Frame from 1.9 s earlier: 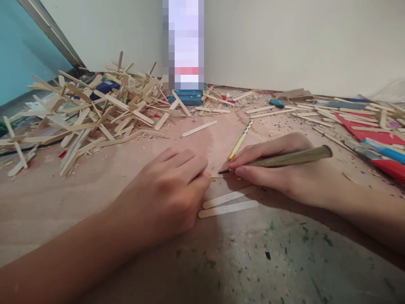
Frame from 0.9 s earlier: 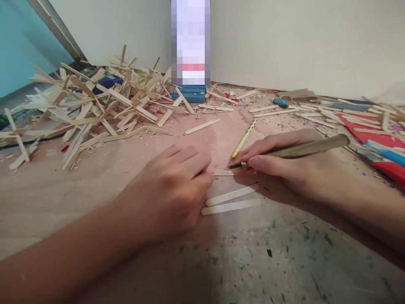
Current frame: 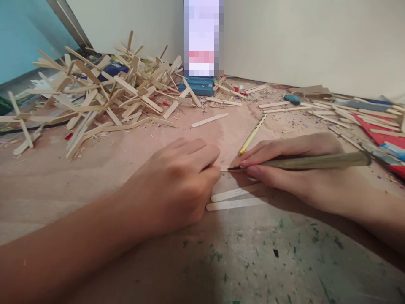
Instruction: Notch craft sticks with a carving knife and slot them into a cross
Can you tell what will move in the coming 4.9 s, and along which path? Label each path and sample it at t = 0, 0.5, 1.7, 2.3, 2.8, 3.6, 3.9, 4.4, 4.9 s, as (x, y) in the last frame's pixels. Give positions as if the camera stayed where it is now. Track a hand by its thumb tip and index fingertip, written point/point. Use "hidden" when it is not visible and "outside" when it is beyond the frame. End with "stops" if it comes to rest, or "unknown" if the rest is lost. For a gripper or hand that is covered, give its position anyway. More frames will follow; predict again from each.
wooden-handled carving knife: (301, 163) (302, 161) (313, 150) (307, 157) (310, 165) (309, 164) (307, 164) (309, 163) (314, 171)
notched wooden craft stick: (225, 171) (226, 170) (242, 178) (236, 180) stops
left hand: (213, 171)/(214, 181) (210, 174)/(207, 186) (241, 180)/(232, 182) (240, 203)/(245, 157) (239, 205)/(240, 158) (241, 208)/(239, 158) stops
right hand: (246, 167)/(240, 169) (248, 166)/(245, 169) (261, 153)/(255, 159) (251, 166)/(247, 167) (253, 170)/(253, 175) (251, 173)/(251, 177) (251, 175)/(251, 177) (250, 174)/(250, 178) (255, 179)/(255, 187)

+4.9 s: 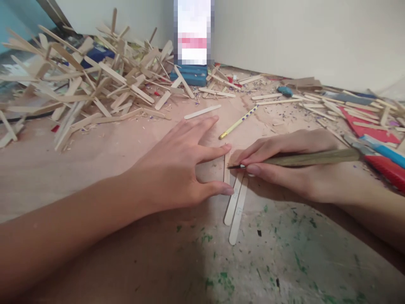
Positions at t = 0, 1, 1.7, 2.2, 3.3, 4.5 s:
wooden-handled carving knife: (296, 160) (343, 151) (269, 147) (252, 163) (244, 169) hidden
notched wooden craft stick: (227, 168) (208, 185) (202, 176) (197, 178) stops
left hand: (233, 193)/(229, 148) (209, 216)/(218, 163) (207, 213)/(211, 156) (203, 210)/(201, 156) (207, 211)/(196, 162) (207, 209)/(197, 164)
right hand: (244, 168)/(243, 175) (283, 169)/(265, 163) (236, 177)/(246, 163) (246, 159)/(234, 169) (235, 165)/(248, 189) unknown

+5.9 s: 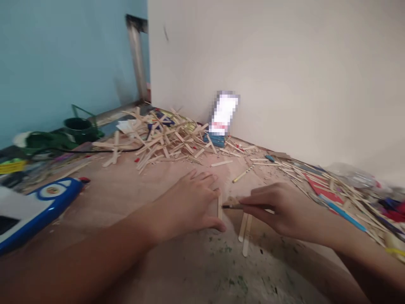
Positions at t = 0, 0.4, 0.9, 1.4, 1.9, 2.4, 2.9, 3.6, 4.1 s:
left hand: (226, 233)/(217, 203) (226, 232)/(216, 205) (226, 232)/(216, 203) (227, 232)/(216, 201) (226, 233)/(218, 199) (226, 232)/(217, 200) (222, 235)/(218, 196) stops
right hand: (242, 207)/(235, 212) (238, 209)/(233, 212) (238, 209)/(231, 211) (237, 210)/(228, 209) (238, 210)/(229, 211) (237, 211)/(233, 216) (240, 212)/(248, 223) (241, 210)/(241, 220) (242, 211)/(242, 219)

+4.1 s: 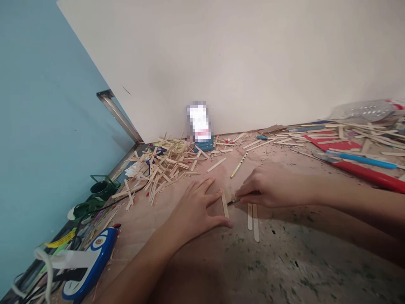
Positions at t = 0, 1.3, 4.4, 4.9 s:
right hand: (240, 200)/(245, 207) (240, 200)/(248, 207) (242, 201)/(253, 210) (243, 200)/(253, 208)

